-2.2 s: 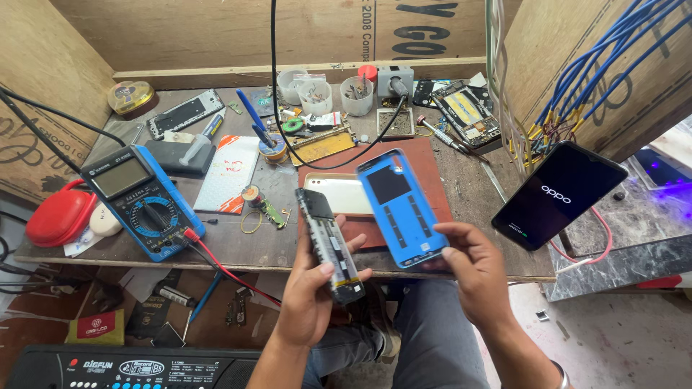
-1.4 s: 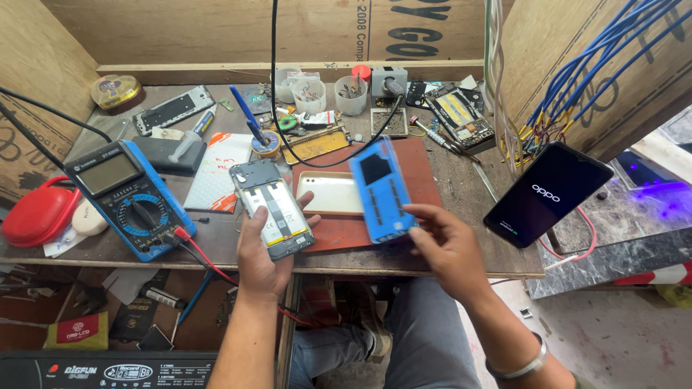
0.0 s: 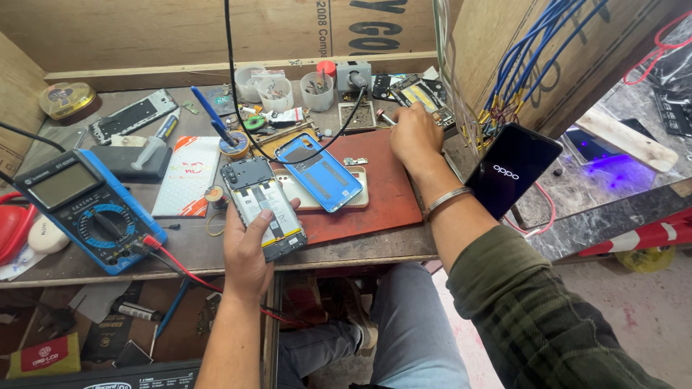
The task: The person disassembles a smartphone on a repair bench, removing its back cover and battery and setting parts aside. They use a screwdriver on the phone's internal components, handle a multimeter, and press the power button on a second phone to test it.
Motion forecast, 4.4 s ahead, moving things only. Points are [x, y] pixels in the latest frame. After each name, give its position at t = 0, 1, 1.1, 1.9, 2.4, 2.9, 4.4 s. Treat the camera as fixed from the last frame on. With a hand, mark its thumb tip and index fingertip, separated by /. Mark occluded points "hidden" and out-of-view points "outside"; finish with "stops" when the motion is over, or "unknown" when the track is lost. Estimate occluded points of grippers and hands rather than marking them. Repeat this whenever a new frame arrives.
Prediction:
opened smartphone with exposed battery: [263, 207] [262, 208] [263, 207] [263, 208] [263, 208] [267, 208] [344, 214]
blue phone back cover: [318, 173] [318, 173] [318, 173] [330, 153] [335, 152] stops
white phone case: [319, 190] [319, 190] [319, 190] [317, 183] [325, 178] [333, 171] [333, 171]
silver precision screwdriver with pink cap: [388, 119] [352, 181] [346, 188] [368, 168] [344, 190] [362, 182] [403, 193]
left hand: [268, 211]/[265, 183] [268, 213]/[258, 179] [268, 213]/[257, 179] [268, 214]/[255, 179] [269, 214]/[257, 180] [264, 206]/[249, 187] [313, 225]/[293, 189]
right hand: [394, 126]/[394, 119] [345, 189]/[349, 170] [334, 218]/[337, 189] [371, 186]/[362, 168] [340, 195]/[342, 188] [353, 187]/[352, 177] [391, 185]/[393, 173]

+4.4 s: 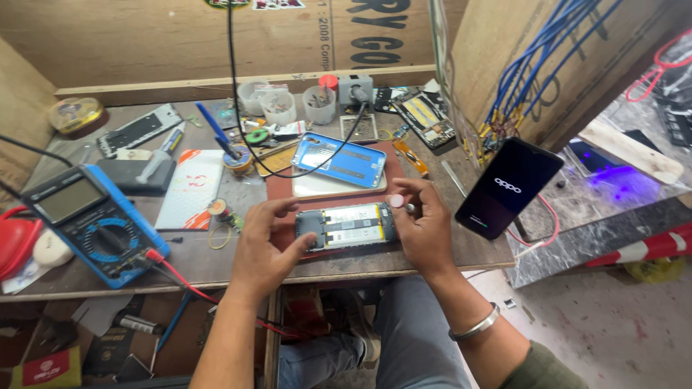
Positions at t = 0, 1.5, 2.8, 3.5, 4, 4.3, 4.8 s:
silver precision screwdriver with pink cap: [404, 205] [410, 191] [392, 199] [398, 194] [386, 202] [389, 201] [398, 194]
left hand: [315, 237]/[295, 201] [323, 255]/[304, 209] [322, 256]/[305, 212] [321, 257]/[306, 215] [315, 253]/[301, 214] [316, 252]/[303, 214] [314, 245]/[303, 215]
right hand: [393, 197]/[395, 184] [394, 205]/[432, 159] [376, 209]/[390, 181] [382, 205]/[403, 171] [390, 207]/[397, 174] [390, 203]/[400, 169] [398, 202]/[418, 164]

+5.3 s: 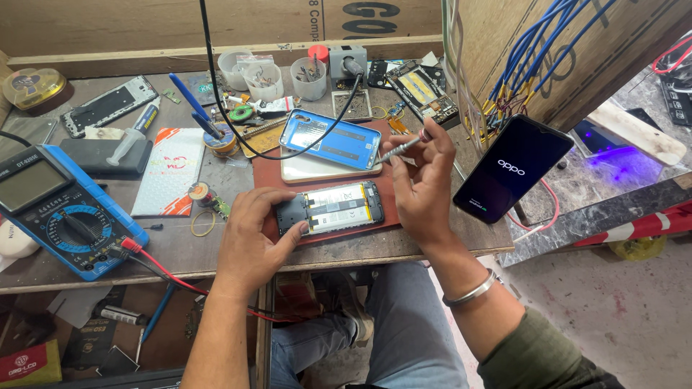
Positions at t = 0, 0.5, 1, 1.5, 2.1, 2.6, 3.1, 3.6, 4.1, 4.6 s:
silver precision screwdriver with pink cap: [400, 149] [380, 141] [403, 136] [402, 160] [379, 171] [376, 179] [378, 174] [377, 180] [384, 166] [380, 168]
left hand: [304, 227]/[290, 199] [303, 224]/[289, 195] [301, 223]/[283, 182] [301, 223]/[286, 189] [302, 223]/[289, 196] stops
right hand: [396, 160]/[426, 122] [369, 155]/[369, 136] [390, 141]/[386, 139] [386, 175]/[435, 124] [369, 179]/[383, 145] [380, 172]/[384, 148] [379, 174]/[387, 148] [385, 172]/[386, 147] [377, 173]/[388, 144] [371, 179]/[385, 142]

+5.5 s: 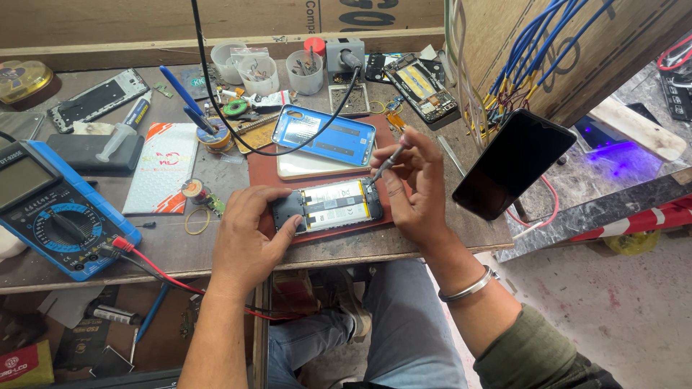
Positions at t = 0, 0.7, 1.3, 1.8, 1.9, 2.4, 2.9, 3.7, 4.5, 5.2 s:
silver precision screwdriver with pink cap: [389, 160] [383, 143] [377, 125] [405, 125] [403, 137] [386, 148] [373, 153] [370, 162] [373, 159] [380, 149]
right hand: [385, 172]/[406, 131] [375, 151]/[415, 96] [365, 133]/[362, 126] [385, 129]/[383, 119] [386, 144]/[390, 121] [372, 163]/[411, 110] [359, 158]/[370, 128] [378, 152]/[376, 132] [374, 157]/[383, 134] [365, 166]/[394, 115]

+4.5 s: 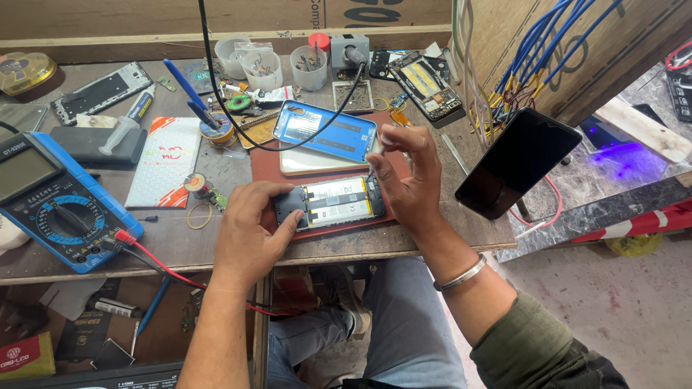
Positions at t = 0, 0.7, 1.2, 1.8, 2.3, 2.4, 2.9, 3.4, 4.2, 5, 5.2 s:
silver precision screwdriver with pink cap: [376, 157] [383, 147] [396, 139] [406, 135] [419, 137] [413, 138] [417, 157] [414, 162] stops
right hand: [377, 154]/[386, 131] [368, 164]/[398, 113] [386, 153]/[432, 105] [389, 134]/[389, 134] [396, 141]/[399, 134] [397, 147]/[401, 138] [418, 177]/[415, 144] [425, 229]/[426, 222] [545, 255]/[478, 229] [434, 309]/[464, 260] [483, 285]/[473, 269]

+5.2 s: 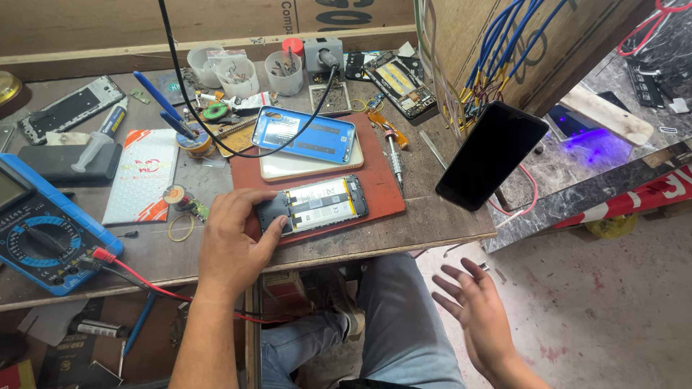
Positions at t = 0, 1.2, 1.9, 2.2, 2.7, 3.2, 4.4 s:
silver precision screwdriver with pink cap: [394, 160] [394, 160] [394, 160] [394, 160] [387, 142] [363, 155] [362, 187]
left hand: [282, 220]/[271, 197] [278, 219]/[267, 199] [279, 219]/[267, 198] [278, 213]/[267, 195] [279, 209]/[270, 197] [282, 207]/[273, 194] [62, 81]/[63, 80]
right hand: [470, 276]/[461, 261] [414, 277]/[416, 269] [428, 302]/[402, 289] [397, 199]/[397, 172] [393, 154]/[388, 140] [369, 161]/[364, 152] [352, 193]/[363, 180]

